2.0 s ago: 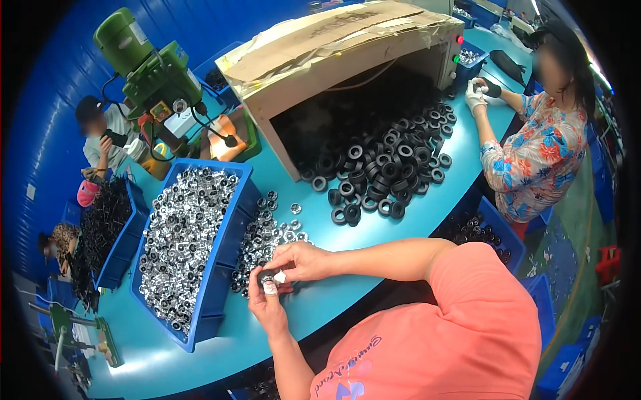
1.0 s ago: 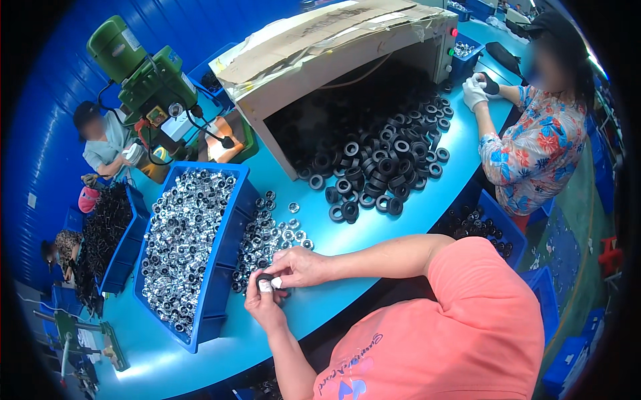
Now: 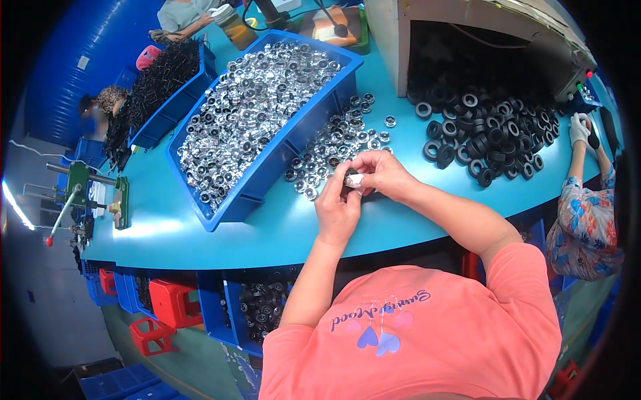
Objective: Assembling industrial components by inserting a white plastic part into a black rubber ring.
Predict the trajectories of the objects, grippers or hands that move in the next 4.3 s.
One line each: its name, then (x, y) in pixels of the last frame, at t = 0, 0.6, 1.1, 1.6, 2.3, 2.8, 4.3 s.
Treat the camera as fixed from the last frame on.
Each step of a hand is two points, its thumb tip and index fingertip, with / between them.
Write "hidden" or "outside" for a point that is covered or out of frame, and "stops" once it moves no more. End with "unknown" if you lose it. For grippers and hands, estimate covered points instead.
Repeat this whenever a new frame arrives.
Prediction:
black rubber ring with chrome hub: (351, 181) (354, 184) (342, 178) (342, 176) (343, 181) (313, 211) hidden
left hand: (355, 188)/(346, 161) (351, 191)/(350, 168) (345, 183)/(339, 164) (356, 185)/(342, 158) (349, 185)/(343, 166) (321, 212)/(309, 194) (391, 214)/(401, 205)
right hand: (352, 183)/(348, 175) (356, 185)/(350, 175) (350, 173)/(341, 171) (351, 168)/(342, 167) (351, 171)/(348, 172) (364, 160)/(358, 157) (450, 23)/(465, 17)

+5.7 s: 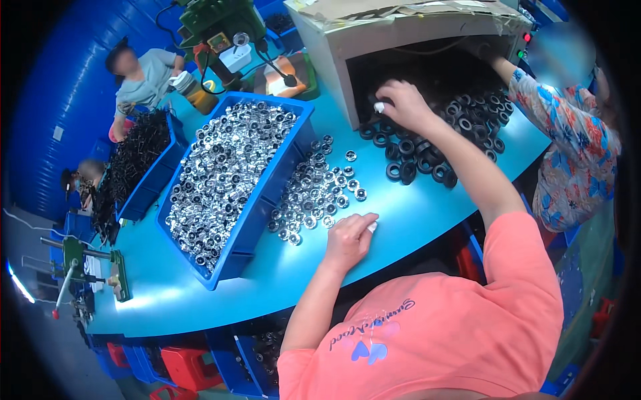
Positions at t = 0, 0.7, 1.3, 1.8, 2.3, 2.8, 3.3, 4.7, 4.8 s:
chrome plastic hub: hidden hidden hidden (334, 183) (333, 183) (334, 183) (335, 184) (325, 212) (325, 212)
left hand: (368, 226)/(374, 218) (304, 215)/(320, 197) (301, 214)/(318, 196) (299, 212)/(317, 195) (305, 215)/(311, 196) (344, 218)/(325, 203) (342, 217)/(323, 201) (321, 218)/(310, 199) (321, 218)/(310, 198)
right hand: (382, 105)/(382, 98) (348, 157)/(336, 147) (353, 157)/(344, 152) (340, 191)/(324, 180) (339, 194)/(324, 182) (342, 192)/(325, 181) (340, 196)/(328, 184) (330, 219)/(320, 208) (329, 219)/(320, 208)

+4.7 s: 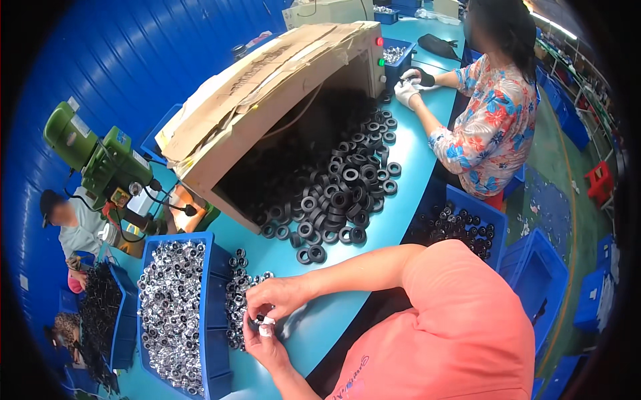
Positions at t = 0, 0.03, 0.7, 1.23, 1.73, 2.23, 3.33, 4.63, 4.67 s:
left hand: (263, 324)/(249, 310) (263, 324)/(249, 310) (252, 329)/(246, 313) (254, 326)/(249, 308) (254, 326)/(250, 308) (257, 325)/(250, 308) (259, 323)/(252, 315) (277, 317)/(251, 308) (278, 317)/(253, 308)

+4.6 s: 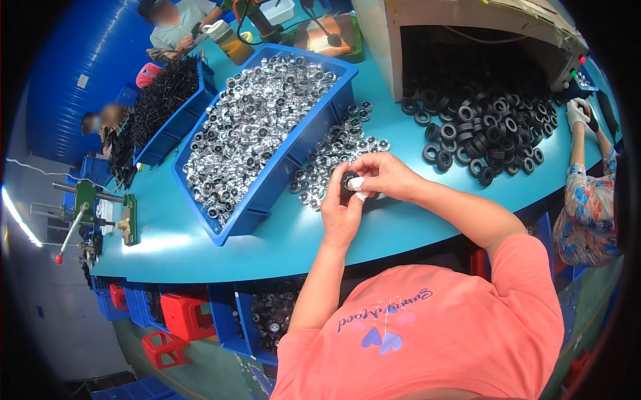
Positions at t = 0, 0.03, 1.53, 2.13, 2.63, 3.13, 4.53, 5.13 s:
black rubber ring: (351, 181) (351, 181) (344, 183) (347, 181) (351, 182) (291, 273) hidden hidden
chrome plastic hub: (352, 183) (352, 183) hidden (348, 180) (351, 182) (291, 272) hidden hidden
chrome plastic hub: hidden hidden hidden hidden hidden hidden (390, 168) (381, 156)
left hand: (365, 191)/(346, 165) (366, 191)/(347, 165) (342, 182)/(342, 168) (364, 188)/(345, 163) (365, 190)/(347, 168) (303, 279)/(292, 260) (339, 165)/(343, 147) (359, 180)/(344, 145)
right hand: (353, 185)/(349, 178) (353, 185)/(350, 179) (356, 179)/(343, 171) (355, 172)/(345, 172) (357, 167)/(350, 172) (378, 161)/(368, 155) (398, 176)/(387, 160) (387, 167)/(378, 151)

